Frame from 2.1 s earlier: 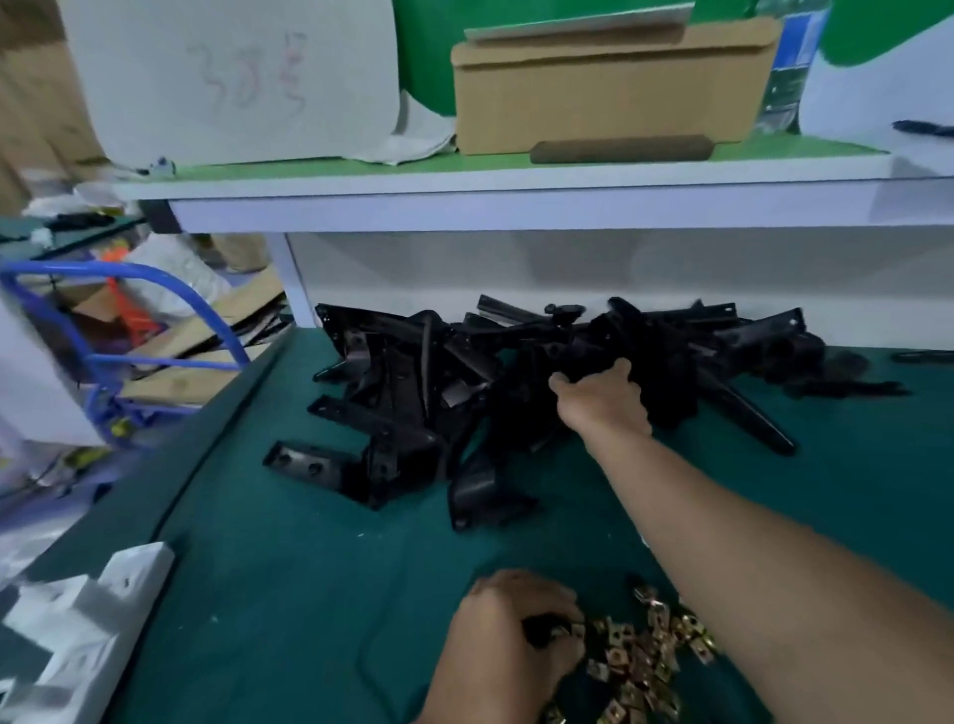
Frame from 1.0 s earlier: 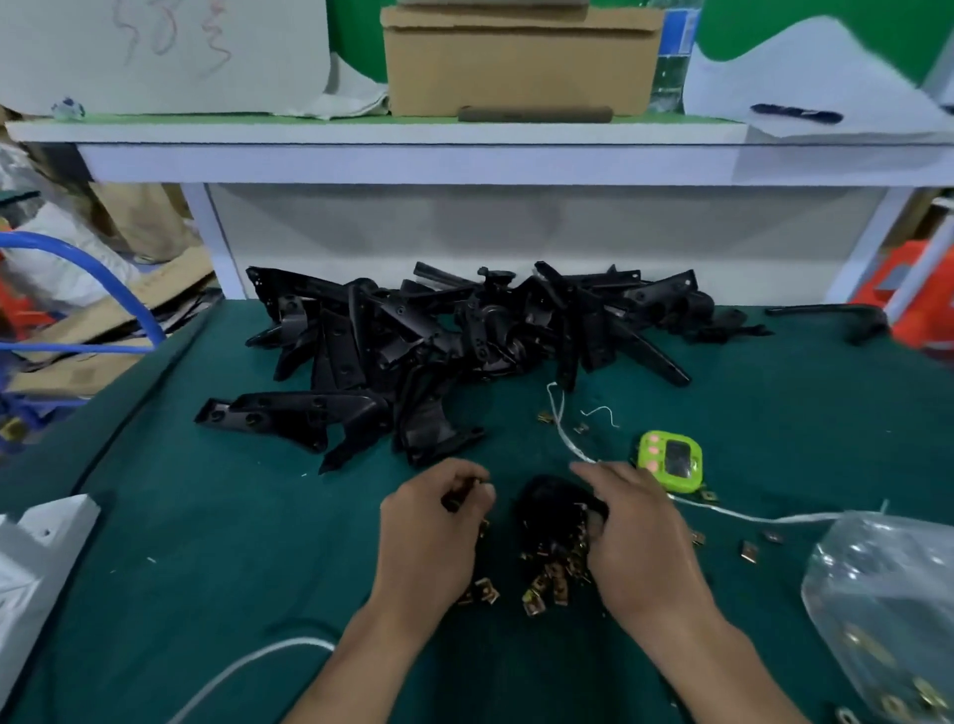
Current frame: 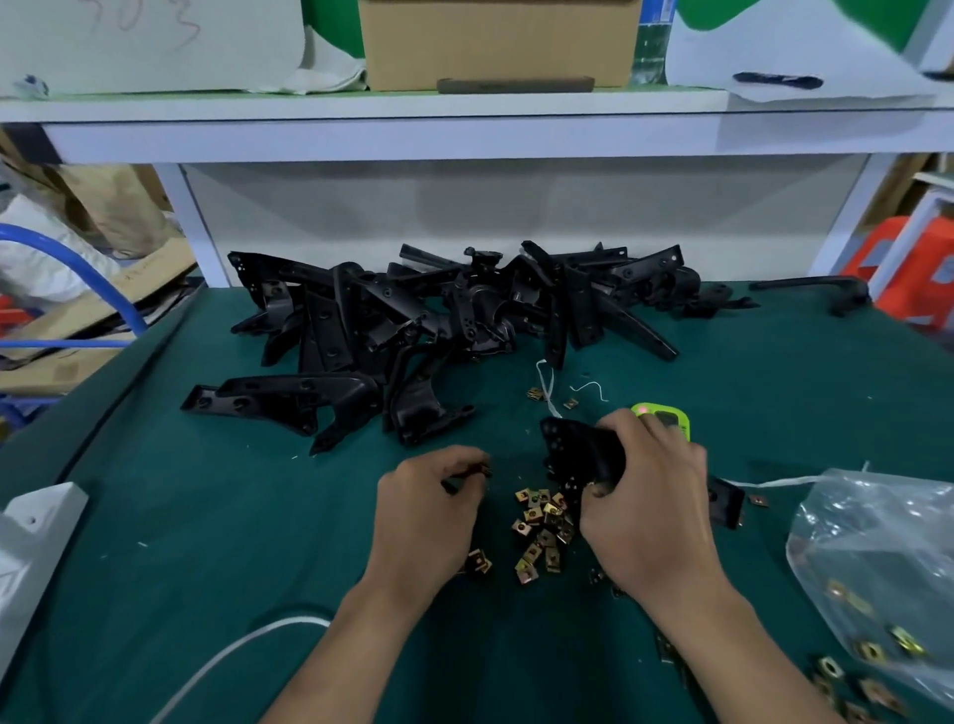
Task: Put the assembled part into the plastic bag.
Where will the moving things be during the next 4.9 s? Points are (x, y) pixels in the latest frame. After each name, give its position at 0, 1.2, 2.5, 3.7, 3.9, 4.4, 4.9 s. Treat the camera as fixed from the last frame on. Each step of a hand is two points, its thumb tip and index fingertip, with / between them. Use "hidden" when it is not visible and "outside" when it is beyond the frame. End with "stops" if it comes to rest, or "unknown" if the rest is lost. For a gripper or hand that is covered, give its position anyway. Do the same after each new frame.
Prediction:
black plastic bracket: (604, 460) (612, 479) (621, 461) (573, 499) (567, 502) (558, 508) (557, 500)
left hand: (474, 473)/(493, 455) (538, 516)/(543, 513) (529, 512)/(533, 516) (536, 465)/(547, 504) (530, 464)/(534, 508) (528, 473)/(516, 537) (557, 500)/(526, 561)
right hand: (598, 486)/(592, 450) (619, 510)/(615, 474) (585, 496)/(613, 502) (559, 518)/(562, 528) (567, 519)/(557, 522) (579, 527)/(572, 538) (565, 540)/(566, 537)

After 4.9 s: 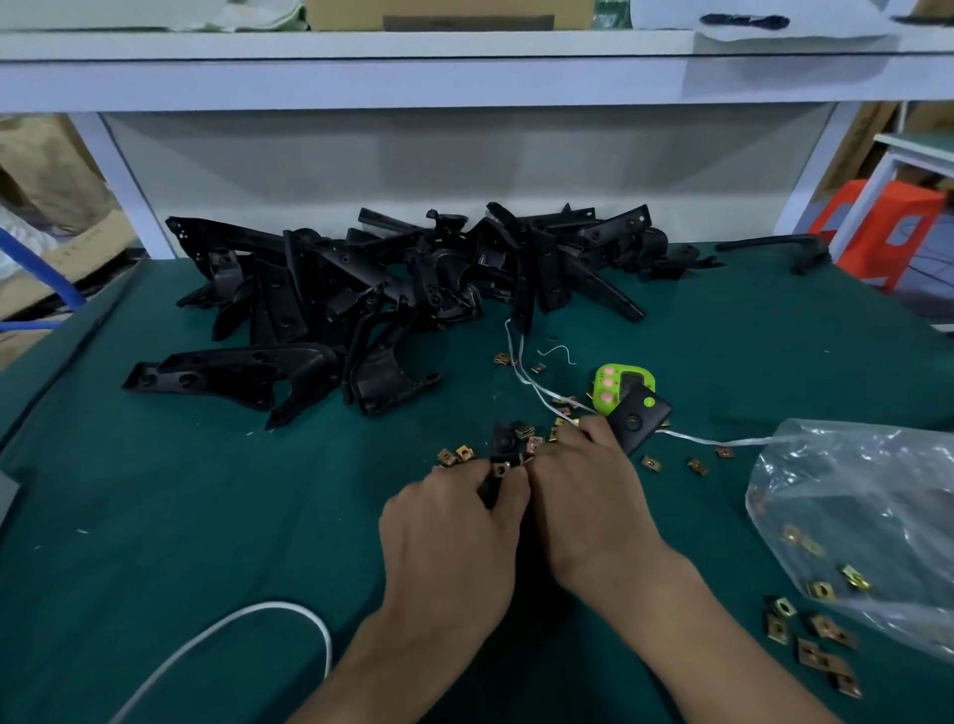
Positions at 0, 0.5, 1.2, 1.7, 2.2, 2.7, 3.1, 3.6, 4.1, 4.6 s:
black plastic bracket: (522, 463) (598, 425) (572, 438) (561, 436) (555, 448) (570, 429) (563, 434) (564, 436) (578, 432) (561, 445)
brass metal clip: (501, 469) (590, 392) (563, 405) (559, 396) (561, 408) (580, 394) (573, 402) (572, 404) (593, 394) (558, 414)
left hand: (521, 462)/(490, 524) (461, 467)/(489, 462) (480, 456)/(497, 460) (467, 455)/(482, 460) (462, 482)/(487, 436) (494, 522)/(532, 498) (507, 505)/(522, 506) (466, 444)/(490, 466) (485, 439)/(497, 452) (505, 451)/(511, 465)
right hand: (532, 502)/(532, 500) (621, 471)/(602, 455) (592, 475)/(577, 467) (554, 473)/(569, 481) (539, 489)/(568, 492) (558, 475)/(584, 484) (553, 486)/(567, 490) (550, 480)/(566, 485) (506, 465)/(522, 471) (568, 480)/(568, 484)

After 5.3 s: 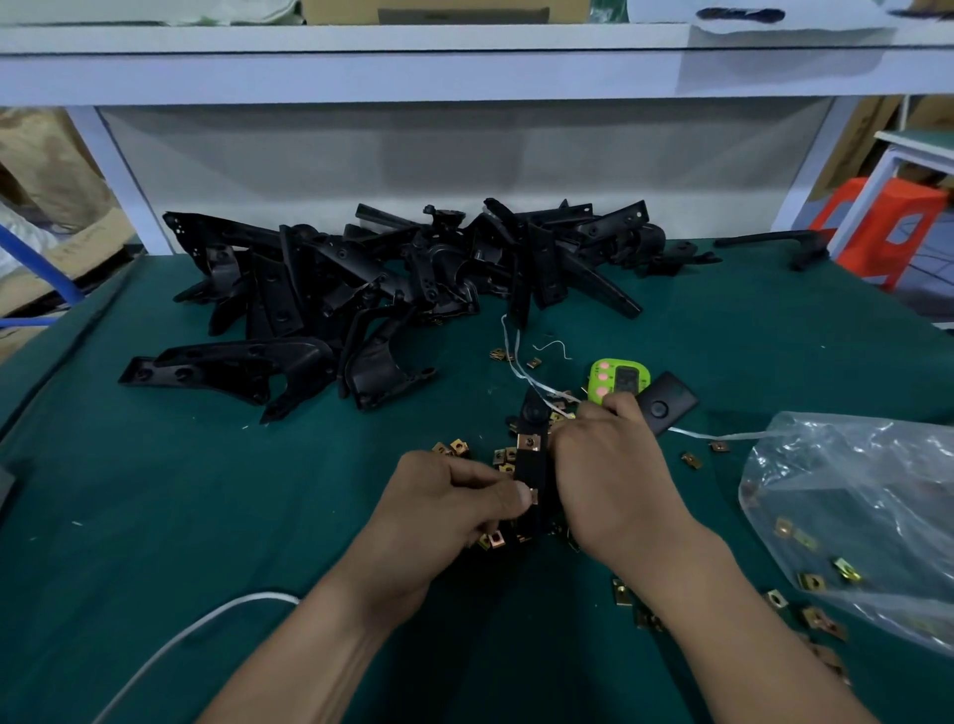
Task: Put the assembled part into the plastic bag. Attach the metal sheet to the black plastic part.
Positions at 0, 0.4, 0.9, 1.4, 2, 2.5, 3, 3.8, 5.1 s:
black plastic bracket: (543, 455) (545, 446) (648, 418) outside hidden hidden hidden hidden hidden
black plastic bracket: hidden hidden hidden hidden hidden hidden hidden (527, 257) (499, 309)
brass metal clip: (528, 442) (536, 420) (609, 354) outside hidden hidden hidden hidden hidden
brass metal clip: (529, 496) (514, 464) (563, 382) outside hidden hidden hidden hidden hidden
left hand: (527, 492)/(523, 511) (536, 476)/(527, 479) (576, 392)/(580, 392) outside outside (748, 348)/(803, 334) (420, 423)/(436, 418) (419, 436)/(425, 421) (408, 427)/(428, 421)
right hand: (572, 480)/(561, 480) (574, 478)/(573, 475) (724, 485)/(710, 452) outside outside (900, 404)/(865, 391) (562, 384)/(553, 379) (532, 287)/(550, 275) (487, 362)/(485, 357)

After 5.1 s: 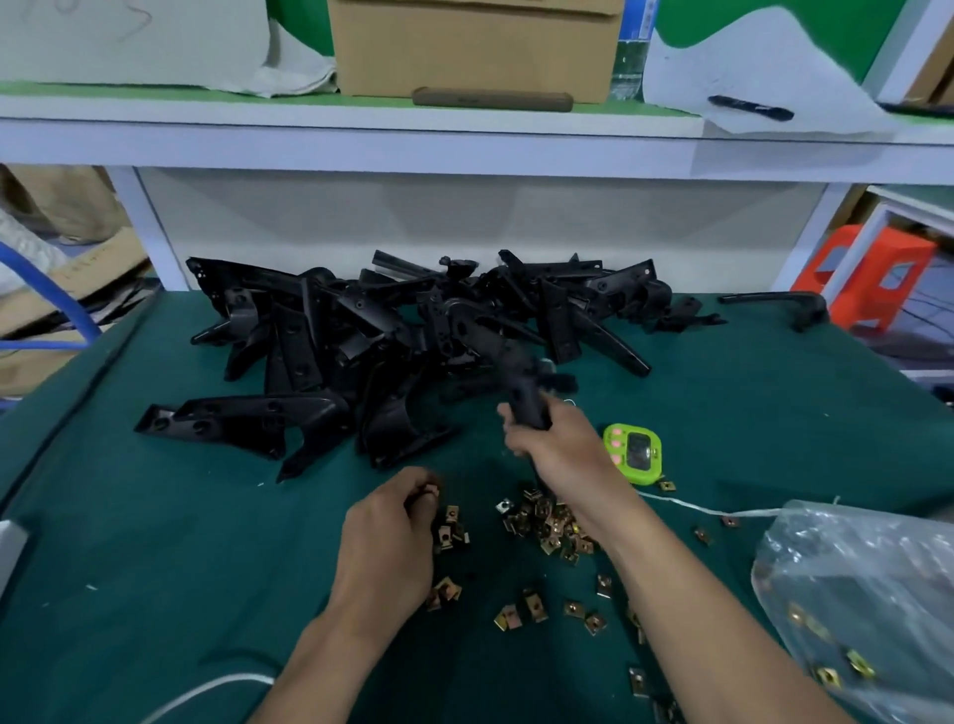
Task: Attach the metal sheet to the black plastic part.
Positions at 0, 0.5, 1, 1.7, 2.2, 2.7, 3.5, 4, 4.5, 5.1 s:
black plastic bracket: (519, 381) (515, 440) (513, 451) (501, 481) (500, 467) (534, 448) (512, 483) (564, 432) (559, 446) (542, 473)
brass metal clip: hidden (488, 502) (490, 505) hidden hidden (493, 506) hidden hidden (487, 503) (470, 493)
left hand: (425, 492)/(446, 490) (476, 508)/(497, 501) (478, 504)/(501, 510) (482, 540)/(499, 507) (480, 530)/(491, 507) (495, 521)/(499, 489) (460, 513)/(467, 504) (531, 542)/(534, 497) (486, 505)/(492, 488) (487, 505)/(475, 487)
right hand: (506, 432)/(503, 427) (492, 515)/(495, 515) (491, 514)/(499, 536) (500, 538)/(515, 555) (487, 526)/(483, 527) (497, 509)/(501, 509) (550, 507)/(555, 515) (527, 485)/(530, 500) (532, 489)/(537, 507) (577, 489)/(580, 473)

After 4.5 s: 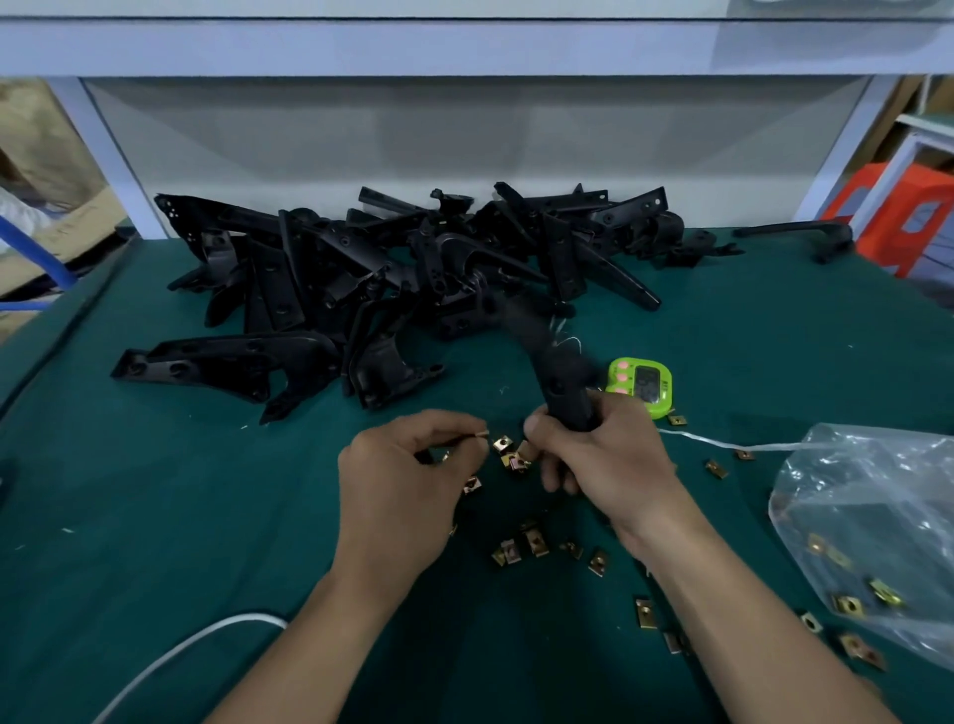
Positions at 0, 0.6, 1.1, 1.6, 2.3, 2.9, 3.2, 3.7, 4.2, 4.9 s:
black plastic bracket: (560, 373) (542, 405) (591, 401) (551, 430) (509, 462) (510, 459) (510, 461) (503, 473) (509, 463) (564, 420)
brass metal clip: (481, 434) (462, 423) (466, 411) (458, 411) (480, 437) (474, 437) (470, 432) (479, 451) (486, 450) (566, 375)
left hand: (481, 438)/(486, 418) (481, 434)/(468, 416) (461, 412)/(462, 402) (442, 393)/(462, 421) (474, 410)/(468, 473) (465, 414)/(467, 466) (461, 407)/(463, 465) (472, 424)/(464, 477) (510, 454)/(502, 433) (514, 477)/(521, 454)
right hand: (531, 421)/(536, 439) (580, 422)/(584, 403) (536, 430)/(550, 450) (596, 453)/(545, 397) (555, 470)/(513, 472) (562, 472)/(519, 473) (565, 473)/(522, 481) (561, 483)/(526, 497) (543, 483)/(527, 487) (616, 454)/(564, 417)

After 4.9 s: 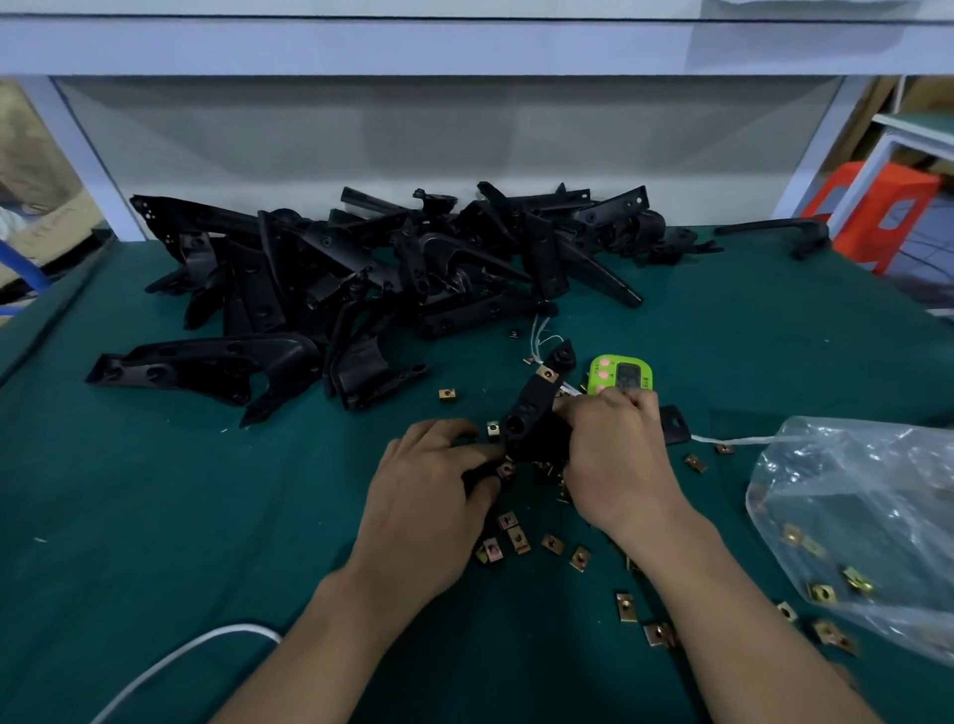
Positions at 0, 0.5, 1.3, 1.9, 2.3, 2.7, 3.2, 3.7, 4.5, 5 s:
black plastic bracket: (546, 418) (546, 416) (527, 426) (527, 425) (517, 433) (520, 429) (511, 440) (508, 438) (521, 431) (911, 456)
brass metal clip: (547, 373) (549, 371) (523, 387) (521, 388) (508, 399) (512, 396) (502, 402) (495, 406) (515, 400) (893, 352)
left hand: (496, 476)/(503, 452) (453, 424)/(449, 459) (480, 453)/(476, 439) (466, 431)/(481, 421) (474, 439)/(483, 438) (474, 453)/(481, 430) (466, 438)/(476, 460) (505, 464)/(487, 448) (506, 456)/(485, 459) (793, 371)/(809, 351)
right hand: (598, 450)/(546, 415) (595, 451)/(542, 405) (571, 459)/(514, 421) (579, 443)/(524, 421) (569, 442)/(518, 430) (568, 451)/(517, 426) (563, 450)/(516, 439) (545, 455)/(523, 450) (568, 479)/(535, 452) outside

